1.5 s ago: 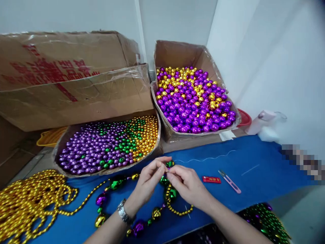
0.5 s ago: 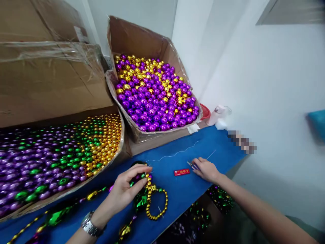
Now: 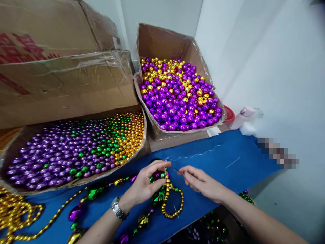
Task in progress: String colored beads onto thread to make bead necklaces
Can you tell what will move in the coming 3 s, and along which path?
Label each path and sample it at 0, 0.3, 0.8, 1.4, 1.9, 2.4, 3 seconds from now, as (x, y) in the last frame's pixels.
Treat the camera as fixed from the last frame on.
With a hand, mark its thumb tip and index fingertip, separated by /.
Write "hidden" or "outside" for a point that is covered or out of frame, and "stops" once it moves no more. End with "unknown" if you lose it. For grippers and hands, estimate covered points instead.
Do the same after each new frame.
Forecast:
pink thread snips: (182, 174) (174, 176) (197, 173) (215, 170) stops
red lighter: (199, 175) (199, 175) (199, 175) (177, 173) (172, 171) (176, 170) (186, 173)
left hand: (166, 179)/(171, 165) (167, 181)/(173, 167) (165, 178)/(168, 160) (166, 180)/(168, 160) (167, 183)/(169, 161) (167, 183)/(169, 161) (172, 183)/(173, 159)
right hand: (186, 173)/(179, 173) (175, 177)/(170, 179) (204, 170)/(202, 164) (177, 177)/(174, 178) (170, 169)/(179, 179) (168, 170)/(175, 178) (180, 173)/(183, 177)

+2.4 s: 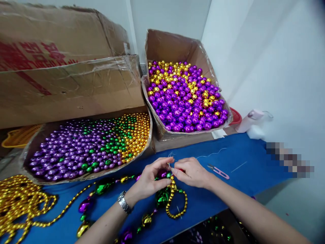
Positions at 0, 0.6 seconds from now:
red lighter: (180, 170) (190, 173)
right hand: (173, 170)/(179, 177) (184, 173)/(187, 177)

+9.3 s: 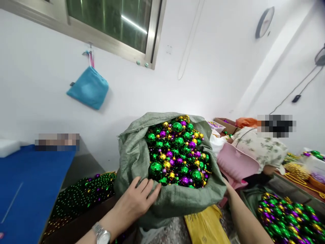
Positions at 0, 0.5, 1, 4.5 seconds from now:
green woven sack of necklaces: (170, 173) (171, 172) (165, 166) outside
left hand: (150, 196)/(160, 187) (145, 160)/(147, 159) (139, 135)/(136, 142) unknown

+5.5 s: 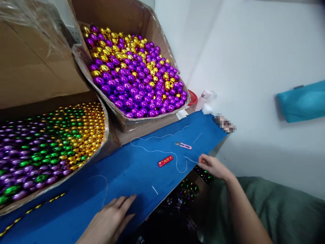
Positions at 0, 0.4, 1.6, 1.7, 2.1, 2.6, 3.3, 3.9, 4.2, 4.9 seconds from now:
long white thread: (158, 151) (159, 151) (136, 156) (132, 156) (122, 157) (119, 152) (116, 154) (120, 160) (120, 160) (120, 164)
short thin threading line: (107, 183) (107, 183) (102, 178) (108, 175) (121, 189) (111, 191) (99, 202) (91, 203) (91, 206) (85, 204)
left hand: (131, 212)/(137, 197) (135, 212)/(141, 197) (101, 189)/(106, 190) (104, 188)/(109, 191) (111, 195)/(114, 200) (100, 197)/(100, 206) (77, 210)/(83, 211) (70, 217)/(77, 217) (65, 219)/(72, 216) (64, 216)/(75, 217)
right hand: (198, 165)/(199, 165) (188, 166)/(188, 162) (136, 197)/(136, 199) (124, 204)/(124, 206) (116, 184)/(115, 188) (113, 183)/(98, 176) (101, 201)/(100, 207) (85, 209)/(82, 214) (89, 207)/(93, 213) (83, 220)/(72, 208)

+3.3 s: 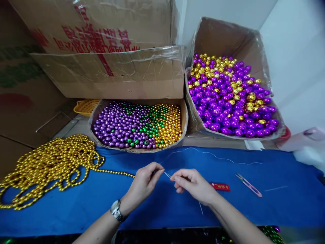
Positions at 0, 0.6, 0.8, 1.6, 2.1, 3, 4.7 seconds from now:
long white thread: (193, 148) (197, 155) (197, 155) (198, 157) (198, 158) (198, 157) hidden
short thin threading line: (167, 175) (164, 172) (163, 174) (160, 170) (163, 175) (166, 168) hidden
long gold bead strand: (55, 165) (55, 165) (55, 165) (55, 165) (55, 165) (55, 165) (3, 203)
left hand: (164, 171)/(164, 174) (161, 172)/(162, 175) (159, 171)/(160, 172) (160, 169)/(161, 175) (163, 176)/(163, 183) (161, 171)/(162, 177) (139, 224)/(146, 206)
right hand: (176, 176)/(171, 180) (168, 174)/(163, 175) (169, 175)/(167, 180) (164, 180)/(161, 168) (165, 171)/(162, 172) (172, 162)/(169, 164) unknown

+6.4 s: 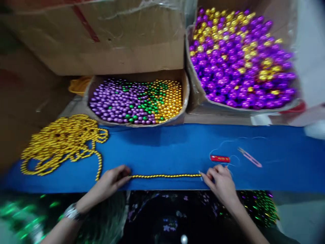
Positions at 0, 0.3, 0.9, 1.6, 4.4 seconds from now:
pink thread snips: (250, 158) (250, 158) (250, 158) (250, 158) (195, 140)
long gold bead strand: (133, 177) (128, 180) (127, 181) (129, 177) (79, 130)
left hand: (130, 177)/(130, 178) (126, 180)/(127, 180) (123, 181)/(125, 181) (126, 177)/(125, 179) unknown
right hand: (202, 174)/(209, 181) (200, 176)/(208, 182) (201, 176)/(208, 182) (201, 171)/(207, 177) (196, 142)/(196, 138)

